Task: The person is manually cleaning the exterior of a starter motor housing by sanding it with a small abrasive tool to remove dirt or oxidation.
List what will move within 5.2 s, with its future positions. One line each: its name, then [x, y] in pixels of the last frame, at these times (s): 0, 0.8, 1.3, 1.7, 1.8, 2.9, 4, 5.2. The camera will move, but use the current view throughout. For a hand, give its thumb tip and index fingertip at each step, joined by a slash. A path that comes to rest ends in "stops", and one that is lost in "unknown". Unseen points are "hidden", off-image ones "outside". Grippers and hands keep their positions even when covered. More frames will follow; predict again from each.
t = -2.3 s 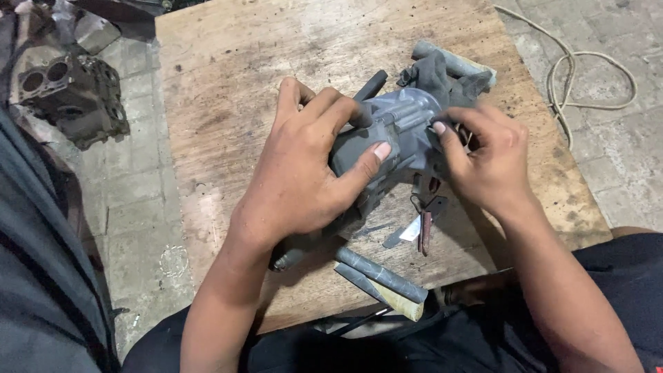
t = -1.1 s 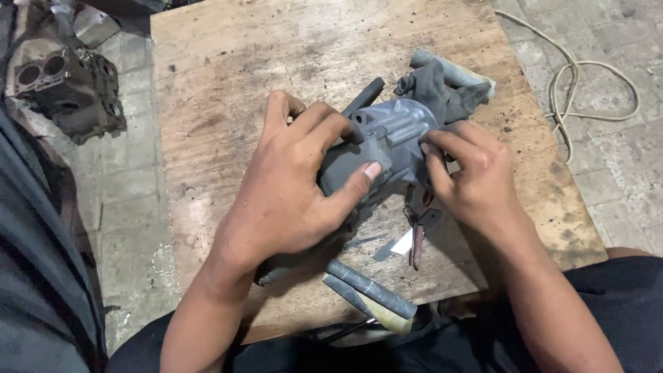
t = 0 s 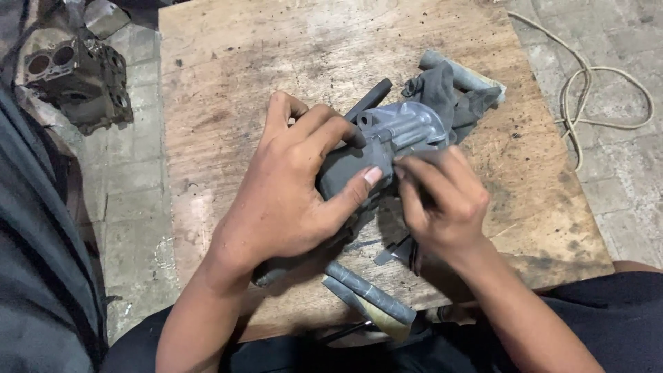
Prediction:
small piece of sandpaper: [397, 163] [417, 146] [402, 155] [414, 152] [420, 146] [407, 154] [401, 156] [457, 117]
right hand: [404, 167]/[398, 160] [442, 144]/[421, 141] [427, 155]/[405, 153] [433, 146]/[413, 148] [438, 141]/[425, 142] [428, 149]/[409, 149] [415, 154]/[402, 152] [465, 121]/[467, 117]

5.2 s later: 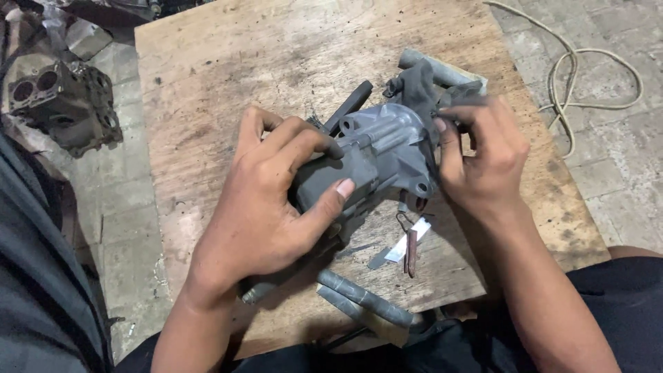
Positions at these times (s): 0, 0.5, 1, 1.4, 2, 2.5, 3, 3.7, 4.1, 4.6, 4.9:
small piece of sandpaper: [436, 117] [409, 143] [382, 176] [388, 172] [386, 177] [393, 173] [383, 185] [394, 180] [395, 177] [390, 185] [393, 187]
right hand: [444, 120]/[446, 117] [420, 142]/[417, 142] [385, 180]/[383, 174] [392, 170]/[390, 168] [389, 180]/[389, 172] [392, 174]/[393, 173] [385, 190]/[385, 184] [388, 188]/[394, 178] [402, 181]/[397, 173] [398, 186]/[393, 179] [404, 185]/[395, 179]

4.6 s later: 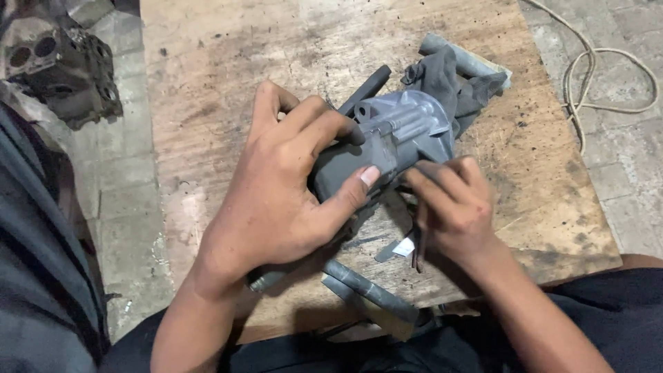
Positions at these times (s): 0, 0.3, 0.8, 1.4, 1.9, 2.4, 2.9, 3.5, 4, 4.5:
small piece of sandpaper: [404, 176] [407, 178] [396, 200] [434, 183] [405, 170] [400, 174] [411, 169] [410, 172] [407, 175] [413, 173]
right hand: [413, 177]/[407, 170] [419, 176]/[409, 169] [409, 208]/[401, 194] [437, 199]/[439, 174] [417, 188]/[408, 172] [405, 191]/[402, 177] [414, 182]/[411, 173] [412, 180]/[410, 173] [410, 186]/[413, 171] [410, 188]/[414, 173]

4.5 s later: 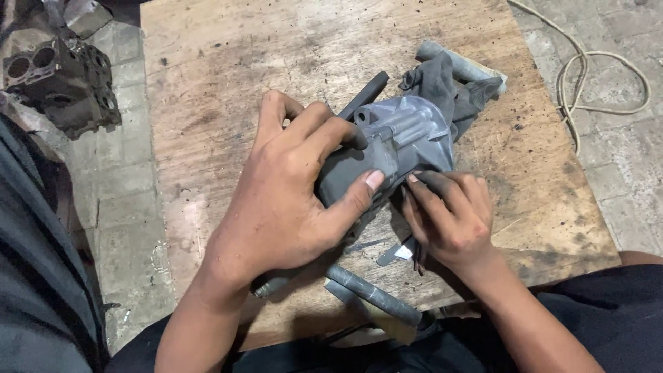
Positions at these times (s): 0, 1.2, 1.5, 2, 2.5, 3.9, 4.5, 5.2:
small piece of sandpaper: [410, 176] [402, 179] [400, 179] [402, 178] [408, 176] [406, 177] [410, 176] [399, 183]

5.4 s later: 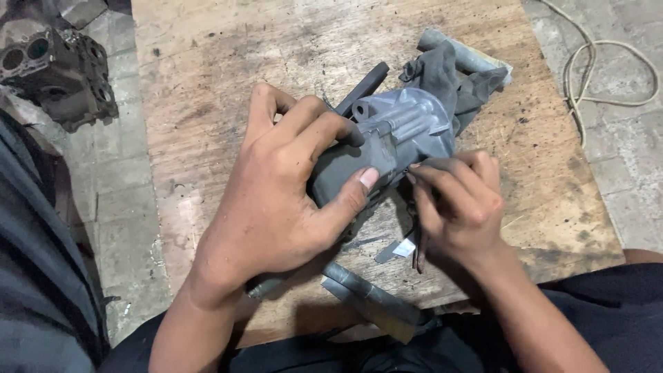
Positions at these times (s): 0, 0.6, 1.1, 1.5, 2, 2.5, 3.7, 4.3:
small piece of sandpaper: [410, 172] [413, 170] [399, 181] [411, 174] [397, 182] [412, 175] [456, 164] [468, 198]
right hand: [415, 182]/[413, 169] [417, 174]/[417, 164] [401, 189]/[402, 176] [412, 182]/[413, 167] [404, 195]/[401, 177] [424, 185]/[414, 174] [464, 173]/[463, 161] [477, 207]/[475, 191]

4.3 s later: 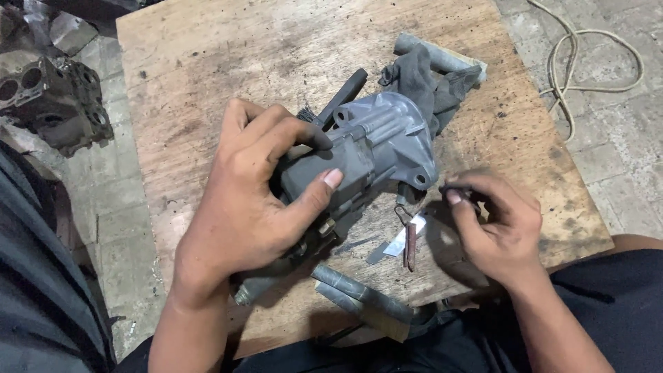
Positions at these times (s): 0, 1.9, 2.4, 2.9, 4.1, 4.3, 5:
small piece of sandpaper: [445, 192] hidden hidden hidden [378, 177] [379, 177] [384, 177]

